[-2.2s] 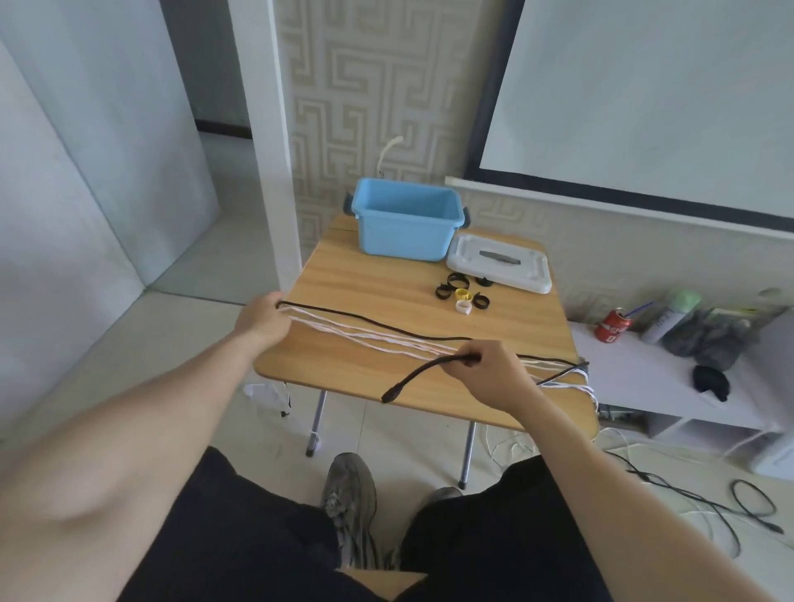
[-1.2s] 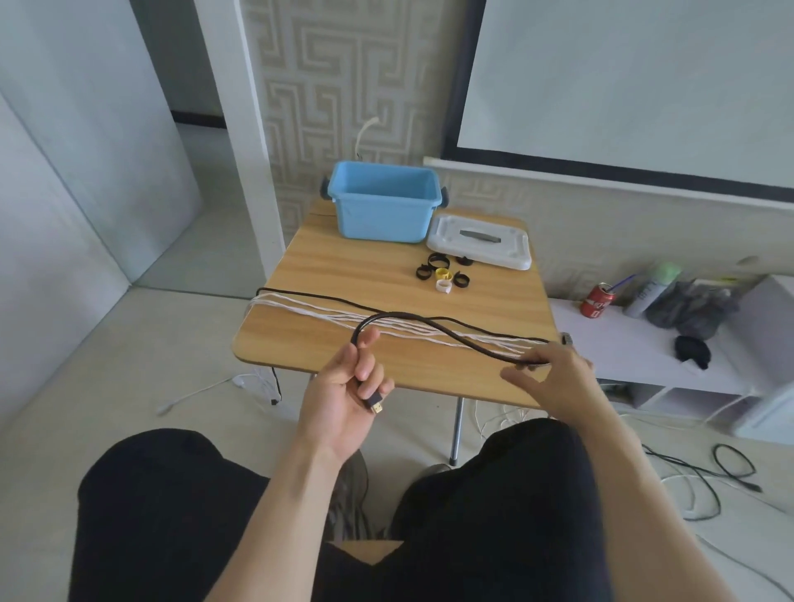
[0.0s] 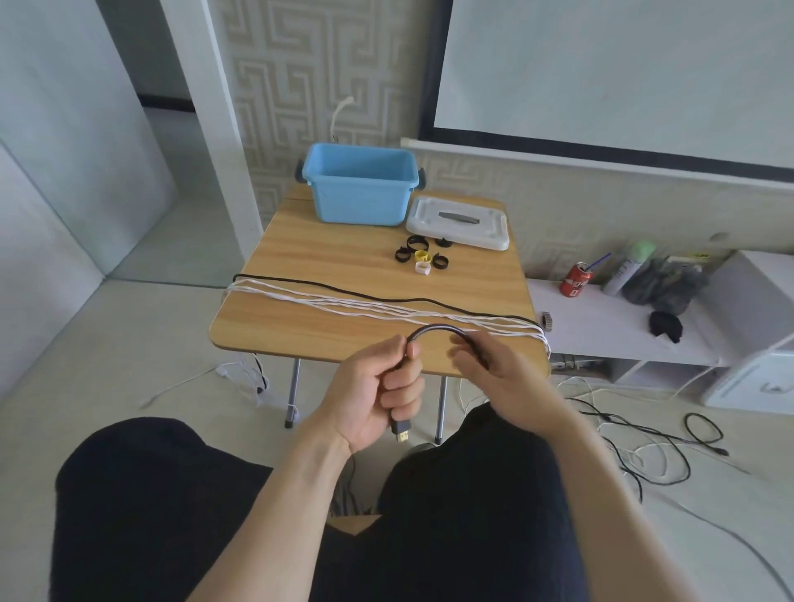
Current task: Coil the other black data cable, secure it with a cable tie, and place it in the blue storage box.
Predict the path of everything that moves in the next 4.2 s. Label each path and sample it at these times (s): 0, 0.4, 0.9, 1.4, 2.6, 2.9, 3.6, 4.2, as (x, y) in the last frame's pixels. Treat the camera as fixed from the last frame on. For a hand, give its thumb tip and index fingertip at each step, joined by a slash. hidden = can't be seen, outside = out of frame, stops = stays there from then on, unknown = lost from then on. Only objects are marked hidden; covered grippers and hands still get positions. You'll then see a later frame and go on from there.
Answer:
thick black HDMI cable: (437, 328) (374, 346) (396, 394) (405, 402) (357, 352) (323, 361) (393, 418) (349, 350)
left hand: (405, 337)/(412, 357) (301, 321)/(312, 325) (380, 338)/(393, 345) (416, 367)/(436, 378) (315, 344)/(310, 358) (276, 351)/(282, 347) (400, 404)/(419, 433) (309, 325)/(312, 342)
right hand: (457, 356)/(450, 349) (438, 389)/(435, 413) (413, 435)/(436, 471) (404, 442)/(402, 446) (458, 374)/(460, 403) (463, 410)/(464, 431) (416, 406)/(438, 385) (452, 389)/(440, 380)

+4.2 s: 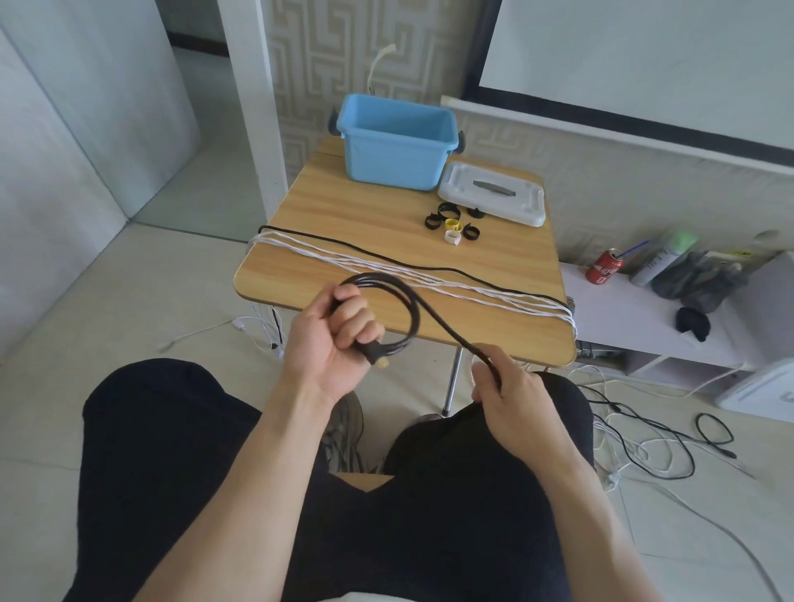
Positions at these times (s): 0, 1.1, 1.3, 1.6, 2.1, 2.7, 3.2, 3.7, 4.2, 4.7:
thick black HDMI cable: (378, 310) (412, 377) (423, 374) (423, 378) (429, 381) (440, 368) (349, 330) (376, 356) (417, 387) (406, 355)
left hand: (339, 280)/(344, 297) (436, 360)/(430, 388) (442, 352)/(449, 377) (443, 365)/(454, 395) (425, 335)/(416, 365) (415, 323)/(418, 348) (305, 321)/(308, 331) (378, 305)/(384, 328) (443, 351)/(426, 402) (390, 304)/(380, 339)
right hand: (480, 360)/(467, 350) (477, 374)/(480, 373) (469, 373)/(473, 385) (467, 364)/(495, 404) (460, 329)/(466, 357) (477, 321)/(460, 351) (502, 363)/(496, 394) (408, 426)/(429, 438) (444, 389)/(477, 379) (490, 323)/(504, 358)

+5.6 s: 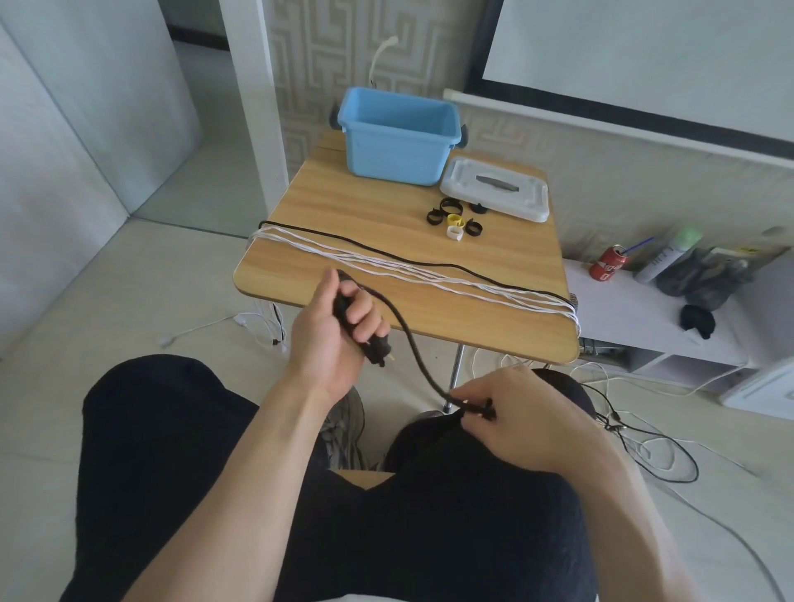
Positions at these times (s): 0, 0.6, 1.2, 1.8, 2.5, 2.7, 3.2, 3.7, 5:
thick black HDMI cable: (362, 323) (421, 401) (425, 400) (385, 334) (369, 346) (380, 341) (396, 375) (396, 389) (372, 343)
left hand: (335, 267)/(351, 297) (461, 372)/(438, 417) (444, 380)/(427, 401) (352, 294)/(343, 322) (386, 299)/(393, 323) (428, 327)/(428, 360) (451, 367)/(440, 387) (445, 400)/(392, 407) (331, 282)/(352, 301)
right hand: (462, 407)/(444, 400) (436, 406)/(472, 387) (454, 347)/(476, 344) (470, 336)/(454, 353) (437, 423)/(418, 419) (414, 403)/(393, 399) (414, 441)/(468, 404) (537, 348)/(569, 354) (448, 402)/(445, 412)

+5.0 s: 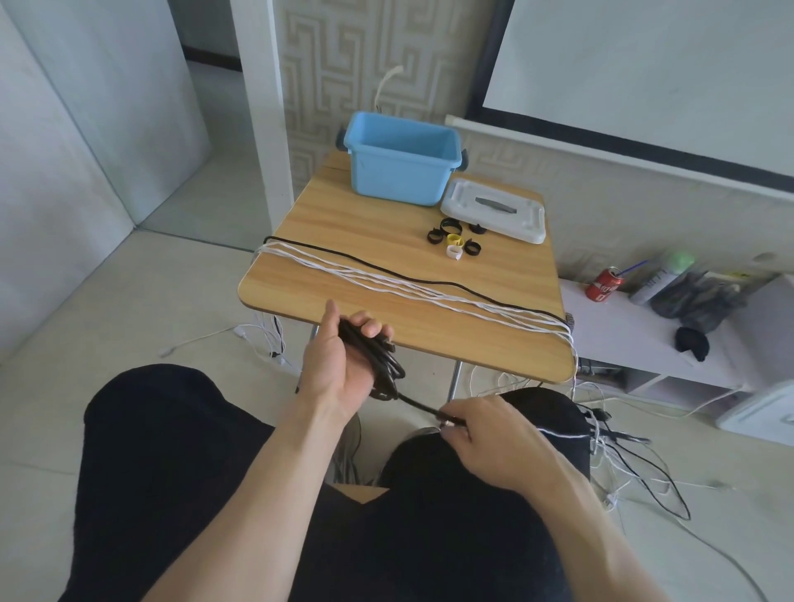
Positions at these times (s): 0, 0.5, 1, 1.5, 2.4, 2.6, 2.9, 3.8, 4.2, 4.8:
thick black HDMI cable: (372, 357) (373, 352) (398, 372) (409, 374) (424, 402) (422, 385) (358, 344) (411, 409) (403, 359) (380, 350)
left hand: (334, 298)/(353, 317) (356, 289)/(357, 311) (389, 307)/(396, 332) (400, 313)/(406, 339) (438, 347)/(442, 384) (409, 328)/(411, 361) (313, 300)/(330, 315) (434, 352)/(438, 415) (375, 303)/(390, 331) (341, 300)/(356, 320)
right hand: (445, 418)/(442, 428) (596, 356)/(593, 377) (673, 323)/(664, 325) (575, 364)/(584, 376) (486, 302)/(493, 298) (464, 323)/(458, 332) (448, 405)/(442, 425) (442, 371)/(470, 364) (455, 361)/(436, 345) (475, 336)/(481, 353)

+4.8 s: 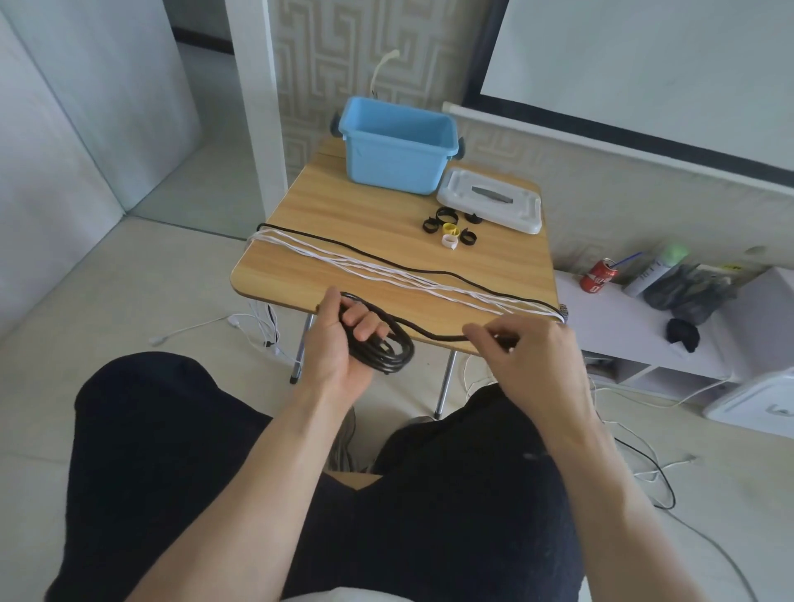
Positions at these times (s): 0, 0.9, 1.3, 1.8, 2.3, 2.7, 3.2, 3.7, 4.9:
thick black HDMI cable: (375, 338) (388, 383) (398, 380) (409, 376) (428, 325) (411, 301) (405, 280) (413, 271) (400, 262)
small rolled black cable tie: (468, 237) (468, 237) (468, 237) (468, 237) (468, 237) (468, 237) (463, 236) (463, 240) (436, 252)
left hand: (335, 288)/(350, 308) (413, 322)/(420, 376) (398, 328)/(396, 361) (393, 323)/(422, 357) (408, 271)/(419, 297) (380, 256)/(388, 276) (377, 243)/(382, 258) (383, 240)/(389, 253) (369, 231)/(379, 241)
right hand: (470, 324)/(476, 342) (425, 344)/(451, 345) (424, 317)/(411, 335) (419, 320)/(419, 341) (419, 273)/(426, 295) (479, 228)/(477, 225) (453, 245)/(463, 244) (455, 246)/(467, 250) (429, 218)/(442, 230)

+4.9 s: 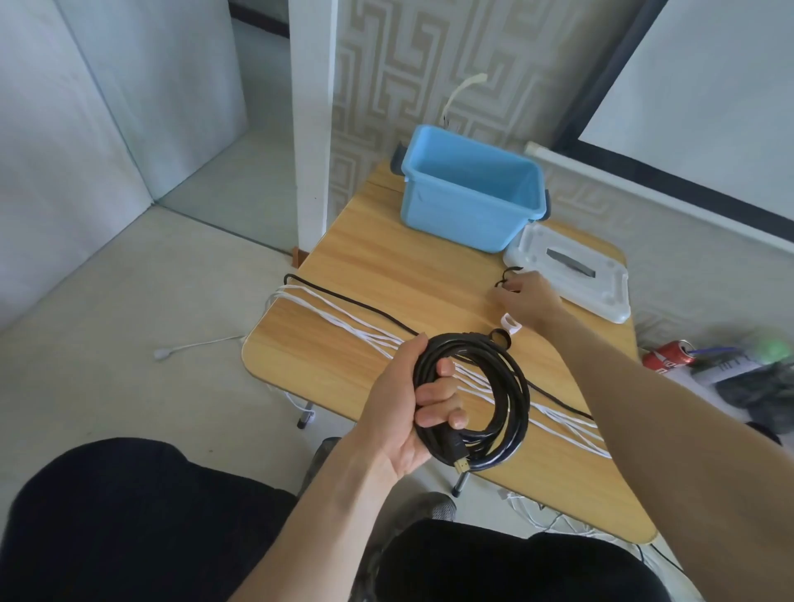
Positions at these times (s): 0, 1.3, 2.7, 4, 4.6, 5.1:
thick black HDMI cable: (470, 401) (477, 440) (453, 542) (464, 533) (512, 572) outside
long black velcro cable tie: (511, 274) (516, 431) outside outside outside (508, 578)
left hand: (431, 339)/(447, 370) (496, 407)/(483, 430) (509, 554)/(489, 529) (505, 589)/(496, 568) (515, 573)/(515, 577) (490, 583)/outside
right hand: (496, 293)/(508, 308) (500, 388)/(494, 394) (496, 551)/(462, 569) (483, 528)/(451, 575) (526, 544)/outside (507, 529)/(483, 569)

